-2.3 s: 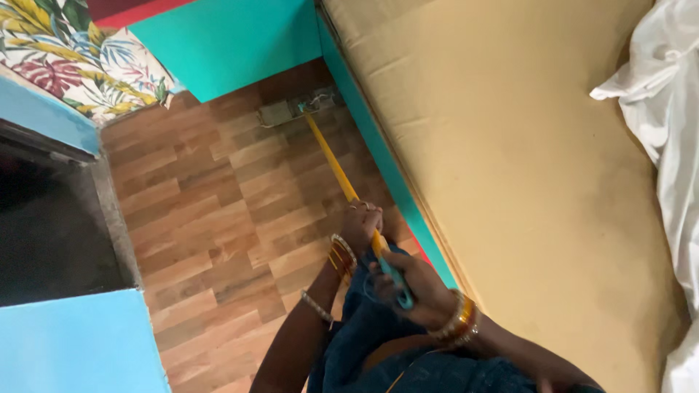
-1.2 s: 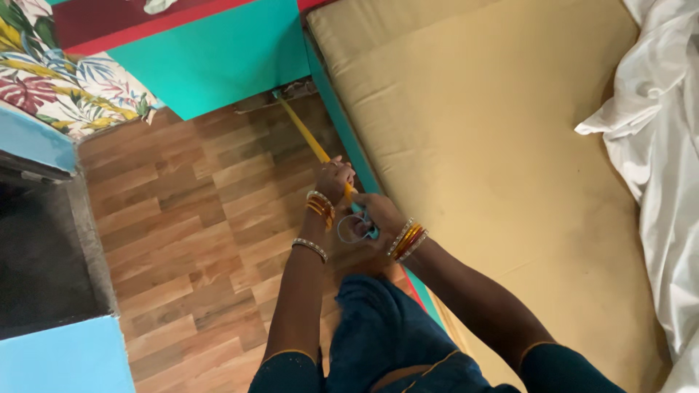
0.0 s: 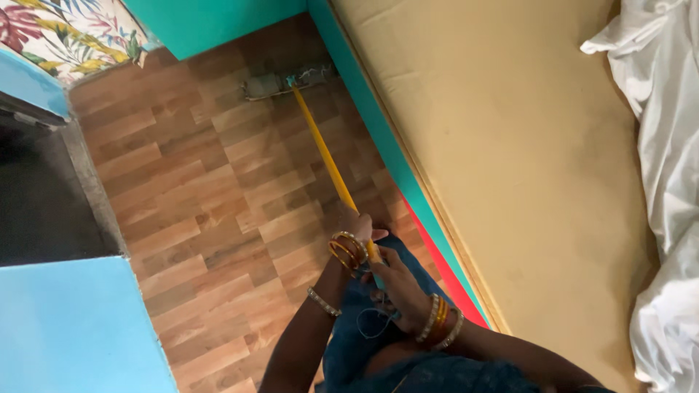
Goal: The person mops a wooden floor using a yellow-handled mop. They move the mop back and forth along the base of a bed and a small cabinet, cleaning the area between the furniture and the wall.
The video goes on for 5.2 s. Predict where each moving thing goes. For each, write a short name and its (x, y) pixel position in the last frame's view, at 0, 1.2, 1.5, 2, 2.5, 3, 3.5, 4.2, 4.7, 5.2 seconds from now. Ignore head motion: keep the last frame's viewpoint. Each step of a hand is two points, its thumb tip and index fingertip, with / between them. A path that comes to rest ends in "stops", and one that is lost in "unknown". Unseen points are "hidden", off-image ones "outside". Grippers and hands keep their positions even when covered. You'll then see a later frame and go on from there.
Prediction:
yellow-handled flat mop: (334, 175) (341, 201) (338, 214) (326, 129) (319, 104) (370, 202) (365, 201) (319, 114) (366, 199) (390, 268)
left hand: (365, 216)/(351, 211) (380, 251)/(367, 227) (393, 273)/(375, 251) (369, 178)/(349, 161) (359, 156)/(338, 137) (433, 253)/(411, 239) (435, 244)/(423, 241) (359, 160)/(349, 149) (426, 253)/(407, 243) (465, 338)/(449, 328)
right hand: (373, 260)/(367, 252) (379, 303)/(374, 316) (378, 329)/(373, 335) (361, 207)/(362, 218) (355, 166)/(357, 184) (429, 302)/(422, 313) (426, 295)/(423, 309) (347, 178)/(350, 192) (432, 294)/(421, 302) outside

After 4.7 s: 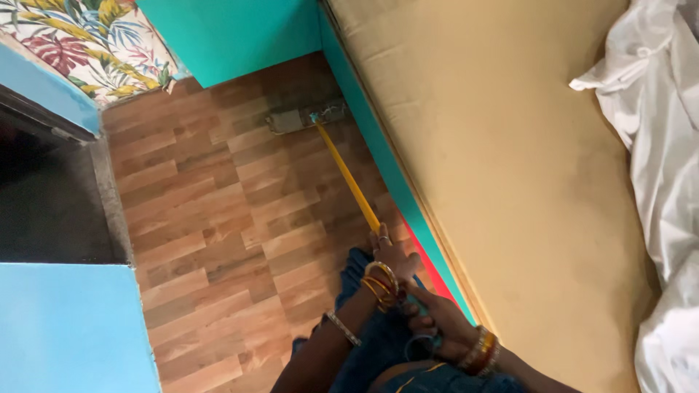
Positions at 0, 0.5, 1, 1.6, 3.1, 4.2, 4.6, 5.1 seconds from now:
yellow-handled flat mop: (358, 196) (378, 259) (364, 252) (317, 144) (302, 207) (256, 189) (247, 231) (231, 180)
left hand: (415, 252)/(398, 243) (447, 331)/(434, 323) (421, 321)/(418, 311) (355, 191)/(348, 196) (340, 255)/(339, 253) (293, 253)/(289, 251) (292, 279)/(292, 287) (274, 224)/(275, 230)
right hand: (414, 283)/(404, 290) (445, 378)/outside (416, 363)/(409, 373) (343, 206)/(337, 206) (319, 311)/(329, 287) (252, 293)/(258, 276) (251, 352)/(258, 324) (242, 274)/(248, 263)

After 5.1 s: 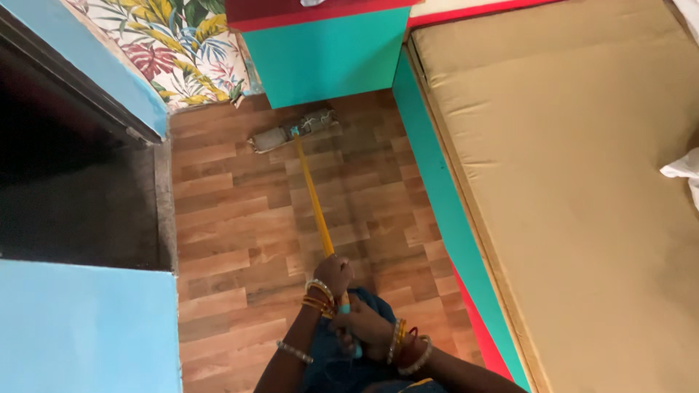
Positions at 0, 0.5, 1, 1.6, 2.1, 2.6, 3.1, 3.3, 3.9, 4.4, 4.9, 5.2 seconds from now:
yellow-handled flat mop: (320, 218) (297, 177) (299, 198) (298, 259) (263, 201) (240, 179) (243, 216) (235, 240) (215, 213) (180, 173) (180, 194) (189, 233)
left hand: (350, 266)/(349, 272) (324, 221)/(324, 226) (326, 244)/(332, 249) (331, 312)/(339, 317) (298, 245)/(298, 249) (276, 219)/(272, 224) (280, 255)/(283, 263) (275, 283)/(282, 290) (258, 250)/(262, 256) (220, 205)/(226, 213) (226, 232)/(229, 239) (232, 279)/(239, 288)
right hand: (333, 326)/(338, 313) (297, 272)/(304, 275) (301, 299)/(305, 287) outside/(314, 376) (265, 301)/(268, 292) (231, 263)/(241, 257) (239, 320)/(247, 304) (243, 366)/(246, 339) (208, 313)/(221, 310) (160, 252)/(171, 254) (158, 287)/(166, 275) (184, 359)/(191, 336)

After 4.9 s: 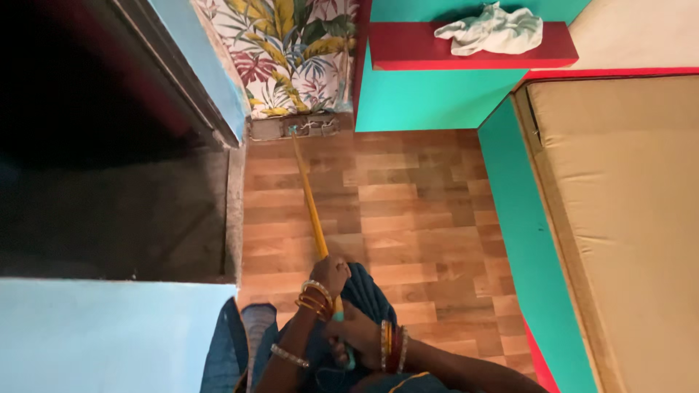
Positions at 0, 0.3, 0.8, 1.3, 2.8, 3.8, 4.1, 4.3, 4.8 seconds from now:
yellow-handled flat mop: (317, 225) (327, 268) (322, 266) (287, 222) (312, 268) (269, 213) (280, 261) (286, 296) (292, 341)
left hand: (345, 264)/(345, 272) (358, 318)/(363, 327) (349, 312)/(357, 318) (314, 257)/(318, 264) (333, 320)/(326, 314) (288, 268)/(278, 258) (303, 312)/(292, 305) (312, 354)/(297, 344) outside/(297, 389)
right hand: (323, 333)/(325, 318) outside/(346, 385) outside/(337, 378) (282, 330)/(293, 333) (317, 377)/(319, 392) (250, 296)/(256, 311) (268, 366)/(275, 386) outside outside

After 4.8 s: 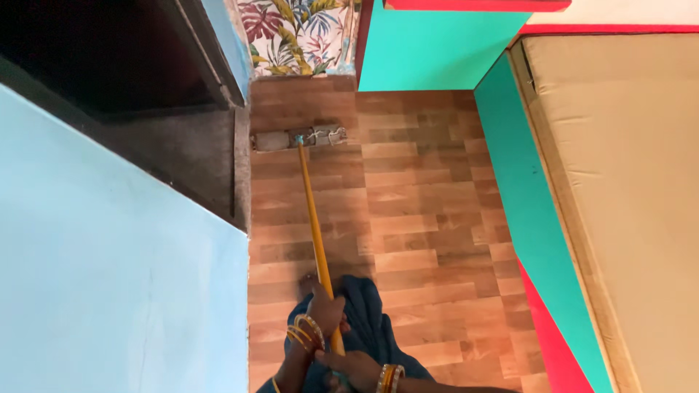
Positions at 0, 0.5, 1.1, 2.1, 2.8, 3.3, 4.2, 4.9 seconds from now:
yellow-handled flat mop: (318, 240) (292, 161) (291, 168) (309, 252) (282, 160) (300, 224) (305, 308) (281, 181)
left hand: (340, 298)/(320, 286) (310, 208)/(299, 205) (306, 214)/(302, 217) (333, 309)/(319, 302) (300, 207)/(297, 214) (321, 267)/(292, 249) (328, 358)/(304, 327) (286, 233)/(261, 210)
right hand: (318, 354)/(328, 372) (278, 222)/(286, 235) (283, 230)/(280, 244) (299, 377)/outside (280, 221)/(275, 239) (304, 310)/(302, 334) outside (268, 251)/(265, 270)

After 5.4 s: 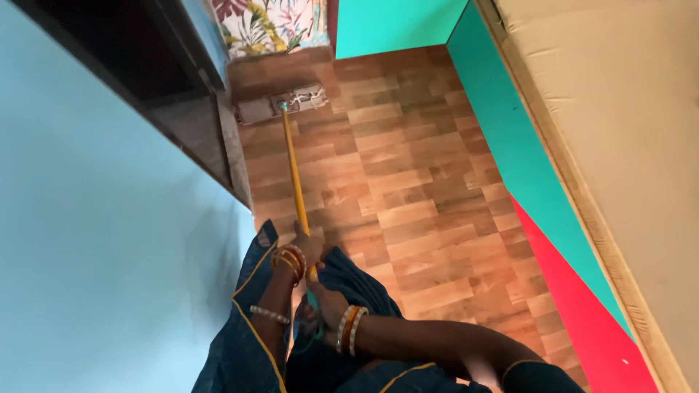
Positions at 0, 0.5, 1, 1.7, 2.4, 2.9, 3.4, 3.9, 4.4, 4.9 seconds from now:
yellow-handled flat mop: (299, 199) (332, 281) (309, 247) (281, 175) (322, 299) (327, 308) (293, 196) (294, 201) (341, 266) (374, 302)
left hand: (315, 247)/(290, 226) (355, 331)/(324, 304) (334, 288)/(302, 267) (292, 224)/(267, 207) (347, 351)/(320, 321) (352, 357)/(329, 328) (312, 244)/(288, 219) (321, 243)/(295, 220) (389, 316)/(363, 292) (434, 365)/(413, 335)
right hand: (310, 279)/(307, 300) outside (315, 348)/(320, 370) (289, 241)/(284, 259) outside outside (298, 275)/(294, 291) (312, 277)/(304, 294) (386, 362)/(383, 389) outside

